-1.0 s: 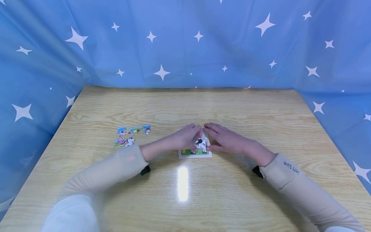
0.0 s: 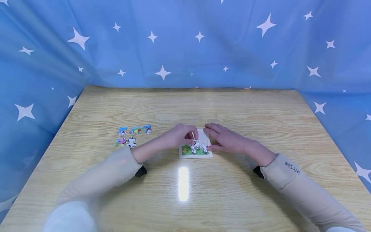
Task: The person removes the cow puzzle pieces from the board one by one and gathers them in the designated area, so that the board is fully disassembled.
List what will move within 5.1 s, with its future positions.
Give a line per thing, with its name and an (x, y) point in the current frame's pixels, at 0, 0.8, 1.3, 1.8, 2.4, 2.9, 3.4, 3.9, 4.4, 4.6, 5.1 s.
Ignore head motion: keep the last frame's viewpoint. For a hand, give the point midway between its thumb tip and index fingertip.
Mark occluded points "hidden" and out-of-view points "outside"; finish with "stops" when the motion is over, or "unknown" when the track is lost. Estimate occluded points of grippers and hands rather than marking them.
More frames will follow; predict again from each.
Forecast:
white puzzle piece with black cow spot: (195, 144) (176, 142) (168, 141) (160, 141) (151, 140) (146, 140) (143, 141) stops
left hand: (200, 142) (181, 139) (171, 139) (163, 138) (154, 137) (150, 138) (146, 138) (147, 138) (148, 138) (150, 138) (158, 140)

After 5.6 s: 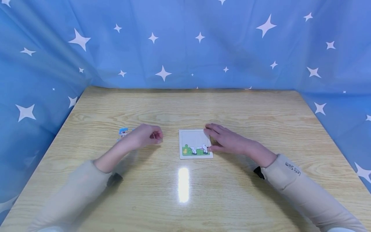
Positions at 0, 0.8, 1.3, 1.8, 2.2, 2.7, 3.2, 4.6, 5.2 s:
green and yellow corner puzzle piece: (187, 151) (187, 151) (187, 151) (187, 151) (187, 151) (187, 151) (187, 151) (186, 150) (175, 151)
left hand: (165, 142) (181, 146) (187, 149) (191, 153) (190, 153) (190, 153) (190, 153) (189, 147) (179, 147)

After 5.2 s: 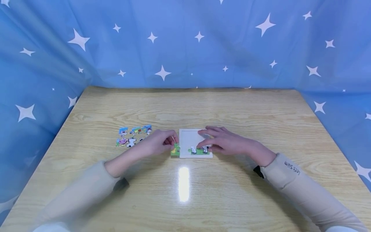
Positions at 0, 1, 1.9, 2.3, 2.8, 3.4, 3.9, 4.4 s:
green and yellow corner puzzle piece: (175, 151) (155, 152) (136, 153) (128, 153) (121, 153) (118, 155) (118, 153) (119, 152)
left hand: (179, 146) (158, 147) (138, 150) (129, 150) (123, 148) (119, 150) (118, 151) (121, 151)

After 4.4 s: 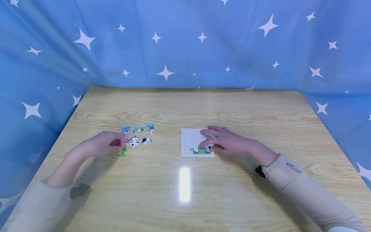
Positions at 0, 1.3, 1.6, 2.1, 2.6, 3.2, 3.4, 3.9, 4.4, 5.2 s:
left hand: (124, 149) (163, 147) (169, 146) (178, 148) (187, 150) (195, 153) (197, 154) (198, 154) stops

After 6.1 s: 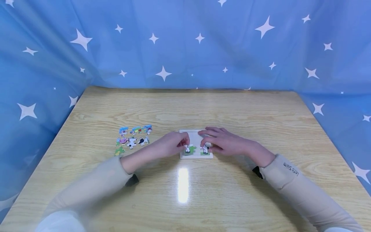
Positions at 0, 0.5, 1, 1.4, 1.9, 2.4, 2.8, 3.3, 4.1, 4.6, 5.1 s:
puzzle piece with cow front legs and grass: (190, 150) (181, 149) (168, 147) (157, 147) (143, 147) (136, 150) (134, 153) stops
left hand: (191, 148) (182, 147) (169, 145) (157, 145) (144, 145) (137, 147) (136, 151) (134, 151) (143, 148) (156, 149) (170, 149)

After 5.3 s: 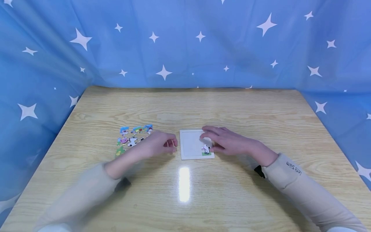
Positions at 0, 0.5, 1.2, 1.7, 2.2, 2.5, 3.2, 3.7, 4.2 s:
left hand: (179, 150) (191, 152) (200, 153) (205, 155) (205, 155) (204, 155) (207, 150) (208, 150) (203, 151)

